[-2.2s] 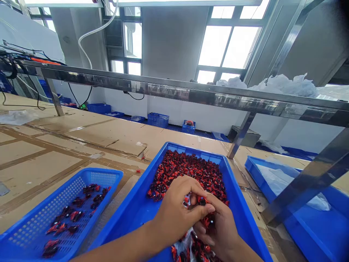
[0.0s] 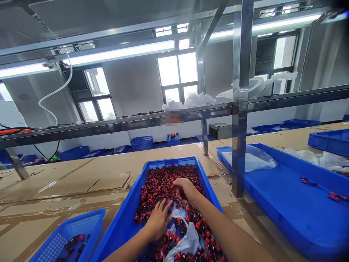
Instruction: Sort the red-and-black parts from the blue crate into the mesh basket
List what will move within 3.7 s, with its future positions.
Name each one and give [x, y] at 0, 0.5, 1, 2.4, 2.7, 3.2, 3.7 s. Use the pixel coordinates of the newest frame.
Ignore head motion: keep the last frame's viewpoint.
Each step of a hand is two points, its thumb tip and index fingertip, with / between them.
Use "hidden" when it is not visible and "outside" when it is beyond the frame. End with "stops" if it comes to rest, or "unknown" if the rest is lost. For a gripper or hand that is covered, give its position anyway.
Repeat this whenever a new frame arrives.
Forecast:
white plastic bag: [183, 237] [183, 237] [181, 219] [182, 231] [176, 227] [171, 222] [163, 214]
pile of red-and-black parts: [166, 193] [166, 189] [171, 185] [168, 200] [172, 199] [176, 217] [180, 224]
left hand: [170, 218]/[172, 202] [160, 212]/[164, 207] [163, 199]/[170, 198] [165, 221]/[171, 219] [165, 205]/[170, 206] [162, 194]/[167, 195] [156, 178]/[163, 177]
right hand: [171, 183]/[170, 185] [171, 183]/[170, 188] [172, 180]/[173, 188] [172, 183]/[172, 189] [173, 180]/[174, 188] [178, 175]/[176, 180] [184, 171]/[181, 173]

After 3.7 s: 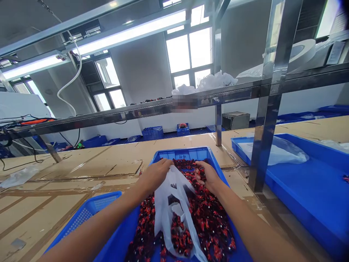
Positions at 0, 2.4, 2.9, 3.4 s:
white plastic bag: [173, 205] [127, 193] [134, 202] [142, 207]
pile of red-and-black parts: [191, 213] [134, 209] stops
left hand: [166, 167]/[172, 166] [136, 182]/[144, 178] [139, 177]/[146, 172] [147, 183]/[149, 182]
right hand: [194, 161]/[191, 163] [100, 211]/[99, 210] unknown

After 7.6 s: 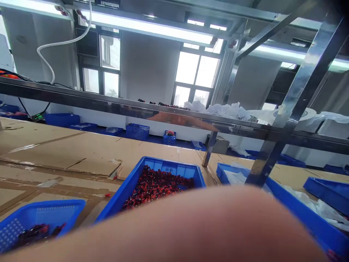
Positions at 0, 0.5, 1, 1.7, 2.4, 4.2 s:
pile of red-and-black parts: [161, 189] [161, 189] [161, 189] [162, 197] [159, 198] [138, 228]

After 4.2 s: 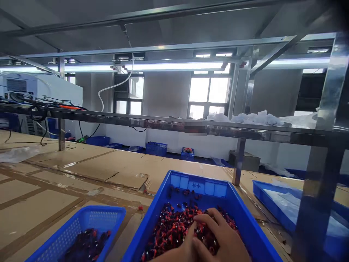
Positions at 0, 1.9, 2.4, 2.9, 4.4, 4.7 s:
right hand: [199, 240]/[193, 221] [186, 232]/[183, 214] [186, 232]/[182, 211] [202, 203]/[199, 199] [211, 193]/[204, 202] [192, 214]/[194, 212]

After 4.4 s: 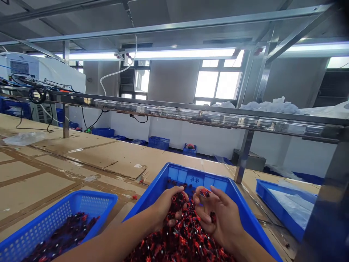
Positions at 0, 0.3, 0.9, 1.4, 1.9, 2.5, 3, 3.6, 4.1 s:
handful of red-and-black parts: [177, 204] [178, 210] [179, 216] [180, 212] [180, 211] [179, 209] [180, 211] [181, 213] hidden
left hand: [183, 186]/[188, 199] [186, 190]/[189, 205] [188, 196]/[190, 210] [187, 193]/[191, 208] [187, 193]/[191, 206] [185, 188]/[191, 205] [187, 190]/[193, 208] [188, 192]/[195, 210] unknown
right hand: [206, 186]/[198, 196] [182, 209]/[185, 206] [182, 206]/[181, 206] [203, 186]/[207, 201] [204, 191]/[203, 196] [195, 194]/[192, 199] [209, 202]/[207, 207] [205, 197]/[205, 204] [182, 210]/[183, 203]

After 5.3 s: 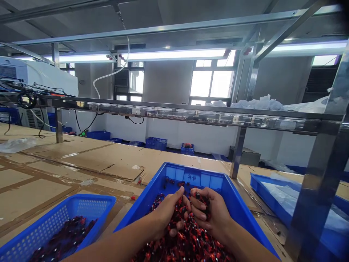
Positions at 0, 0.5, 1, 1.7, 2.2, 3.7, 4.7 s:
handful of red-and-black parts: [179, 212] [179, 211] [179, 212] [177, 209] [176, 211] [173, 207] [177, 208]
small bunch of red-and-black parts: [203, 202] [199, 206] [195, 201] [207, 195] [203, 199] hidden hidden
left hand: [183, 183]/[191, 208] [181, 182]/[192, 206] [182, 188]/[191, 208] [190, 194]/[192, 198] [191, 194]/[190, 204] [179, 187]/[180, 200] [187, 186]/[186, 198]
right hand: [198, 191]/[197, 197] [191, 188]/[191, 198] [191, 187]/[196, 204] [201, 182]/[199, 189] [198, 181]/[196, 193] [182, 202]/[181, 194] [188, 196]/[186, 192]

